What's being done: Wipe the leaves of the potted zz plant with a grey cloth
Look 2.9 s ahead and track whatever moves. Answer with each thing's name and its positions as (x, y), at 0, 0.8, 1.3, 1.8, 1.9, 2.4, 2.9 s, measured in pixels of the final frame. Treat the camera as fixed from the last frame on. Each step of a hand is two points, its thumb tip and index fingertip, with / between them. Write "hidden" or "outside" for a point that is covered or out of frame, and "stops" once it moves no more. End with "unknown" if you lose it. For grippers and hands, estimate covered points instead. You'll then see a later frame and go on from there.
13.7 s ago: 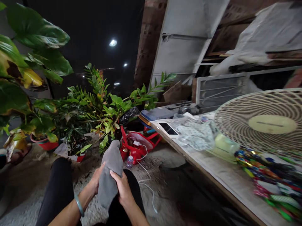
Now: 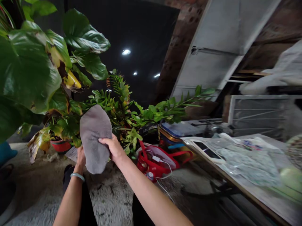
grey cloth: (96, 138) (108, 169) (116, 184) (123, 196) (127, 198) (120, 180) (111, 145)
right hand: (100, 143)/(101, 138) (113, 161)/(114, 157) (119, 180)/(119, 179) (134, 199)/(125, 182) (140, 194)/(129, 178) (123, 160)/(118, 160) (125, 153)/(125, 152)

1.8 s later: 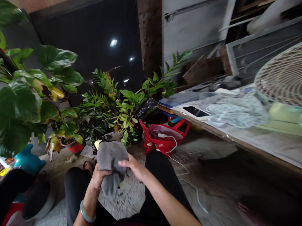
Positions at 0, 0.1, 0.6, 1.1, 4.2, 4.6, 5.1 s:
grey cloth: (112, 164) (114, 164) (111, 155) (95, 132) (91, 142) (86, 130) (99, 124)
left hand: (110, 172)/(107, 163) (113, 174)/(110, 165) (113, 153)/(107, 147) (88, 124)/(85, 124) (90, 138)/(91, 138) (85, 129)/(85, 129) (97, 121)/(95, 121)
right hand: (116, 163)/(114, 156) (119, 158)/(115, 152) (110, 142)/(110, 143) (120, 137)/(121, 138) (115, 135)/(115, 134) (116, 135)/(116, 134) (118, 137)/(118, 137)

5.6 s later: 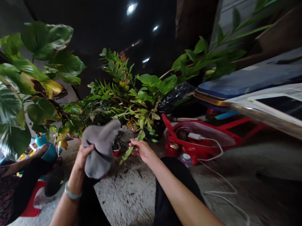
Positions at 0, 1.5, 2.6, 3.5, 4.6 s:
grey cloth: (100, 149) (106, 170) (110, 172) (113, 141) (103, 133)
left hand: (95, 144)/(95, 140) (105, 165)/(102, 163) (109, 163)/(108, 160) (112, 136)/(109, 136) (103, 134)/(100, 133)

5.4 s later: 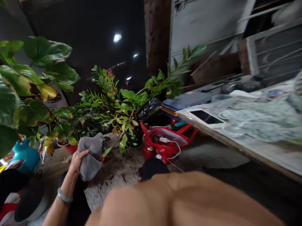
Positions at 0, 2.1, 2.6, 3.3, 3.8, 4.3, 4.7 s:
grey cloth: (90, 156) (79, 130) (91, 163) (73, 156) (81, 160) (89, 146) (98, 148)
left hand: (87, 148)/(86, 147) (82, 131)/(80, 130) (90, 158)/(91, 155) (69, 151)/(70, 147) (79, 153)/(79, 151) (88, 142)/(86, 140) (97, 144)/(96, 142)

